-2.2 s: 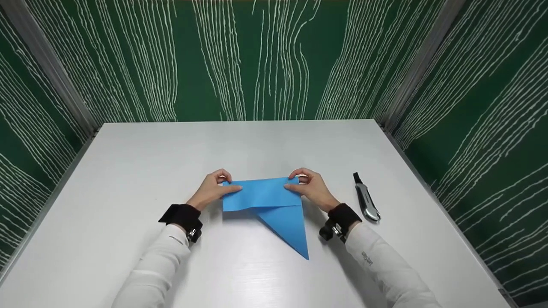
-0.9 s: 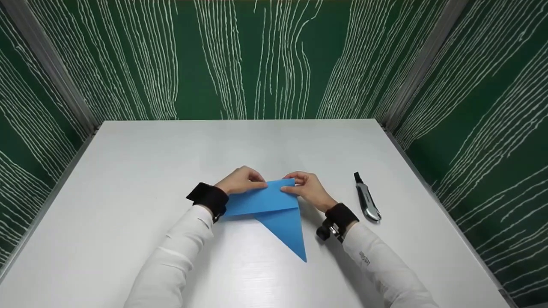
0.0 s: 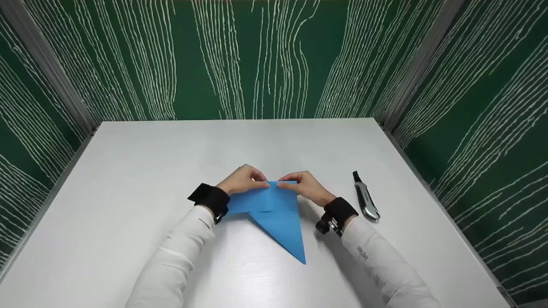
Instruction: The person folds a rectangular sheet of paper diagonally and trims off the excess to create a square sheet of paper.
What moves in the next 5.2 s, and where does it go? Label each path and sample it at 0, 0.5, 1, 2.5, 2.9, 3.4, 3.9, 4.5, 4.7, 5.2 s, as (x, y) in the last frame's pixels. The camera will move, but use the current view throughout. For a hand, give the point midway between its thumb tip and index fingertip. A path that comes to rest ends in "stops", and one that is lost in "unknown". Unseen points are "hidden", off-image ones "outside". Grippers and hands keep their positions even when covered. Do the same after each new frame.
left hand: (279, 183) (280, 185) (281, 184) (281, 188) (280, 187) (278, 188) (268, 188) (262, 189) (260, 189) (254, 190)
right hand: (289, 182) (288, 182) (290, 181) (284, 186) (283, 185) (283, 186) (290, 186) (293, 187) (296, 187) (297, 189)

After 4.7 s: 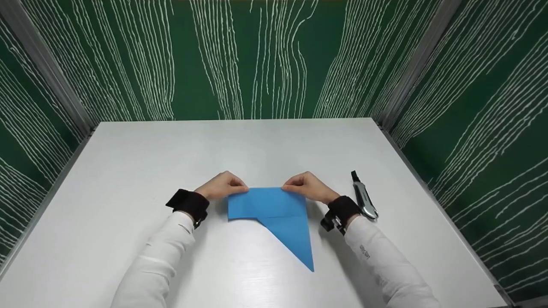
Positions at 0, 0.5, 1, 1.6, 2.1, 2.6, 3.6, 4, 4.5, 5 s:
blue folded sheet of paper: (278, 215) (279, 215) (278, 217) (277, 216) (277, 218) (275, 217) (273, 213) (273, 213) (268, 218) (269, 220)
left hand: (259, 189) (253, 190) (250, 191) (246, 192) (244, 193) (240, 193) (269, 191) stops
right hand: (294, 187) (296, 189) (300, 190) (303, 191) (306, 193) (305, 194) (302, 190) (299, 189) (276, 194) (273, 194)

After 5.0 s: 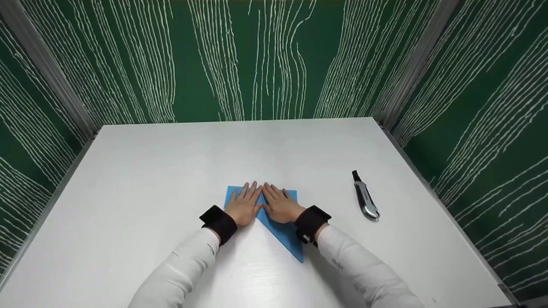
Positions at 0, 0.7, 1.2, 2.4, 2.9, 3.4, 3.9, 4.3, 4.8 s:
blue folded sheet of paper: (270, 221) (269, 215) (271, 213) (271, 212) (274, 211) (276, 210) (270, 216) (262, 217) (257, 220)
left hand: (272, 194) (260, 192) (256, 192) (251, 190) (273, 199) (279, 203) (273, 193) (264, 188) (268, 191)
right hand: (274, 194) (282, 194) (296, 195) (301, 198) unknown

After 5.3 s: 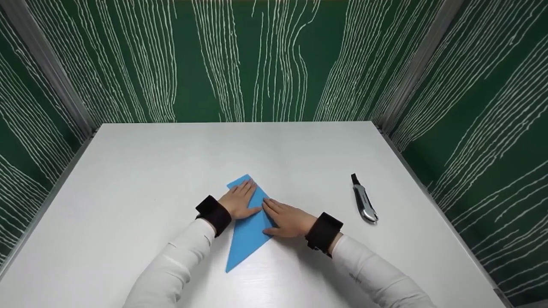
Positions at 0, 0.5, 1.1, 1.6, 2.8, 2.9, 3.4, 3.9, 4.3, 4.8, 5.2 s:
blue folded sheet of paper: (254, 222) (263, 206) (266, 205) stops
silver and black utility knife: (363, 199) (363, 199) (363, 199) (363, 199) (358, 190) (358, 190) (358, 191) (349, 191) (325, 203) (300, 228) (289, 243)
right hand: (275, 214) (277, 211) (278, 207) (278, 206) (368, 194) (369, 195) (371, 197) (361, 196) (338, 205) (315, 229) (303, 244)

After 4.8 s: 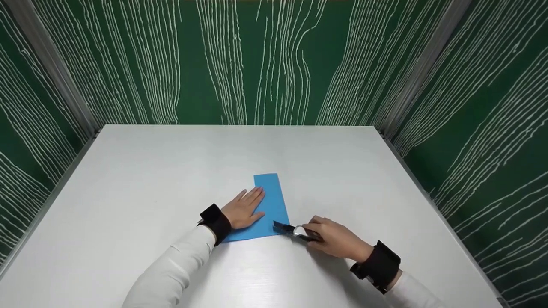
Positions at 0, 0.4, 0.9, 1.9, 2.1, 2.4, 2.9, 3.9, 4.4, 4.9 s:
silver and black utility knife: (301, 233) (290, 248) (287, 250) (288, 252) (287, 253) (286, 253) (286, 254) (294, 252) (300, 251) (304, 252)
right hand: (317, 234) (304, 249) (302, 253) (302, 256) (301, 256) (301, 256) (300, 257) (308, 256) (315, 258) (316, 261)

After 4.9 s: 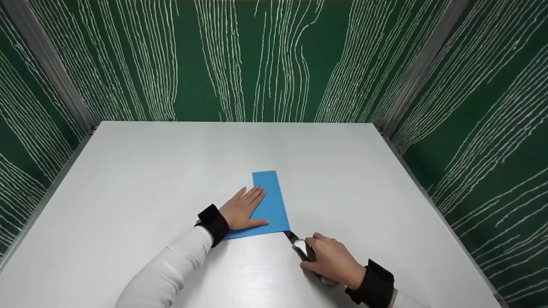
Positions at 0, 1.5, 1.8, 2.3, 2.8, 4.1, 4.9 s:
silver and black utility knife: (302, 249) (299, 250) (301, 250) (302, 244) (305, 242) (299, 220) (295, 207)
right hand: (315, 258) (313, 257) (315, 257) (316, 251) (319, 247) (315, 225) (309, 212)

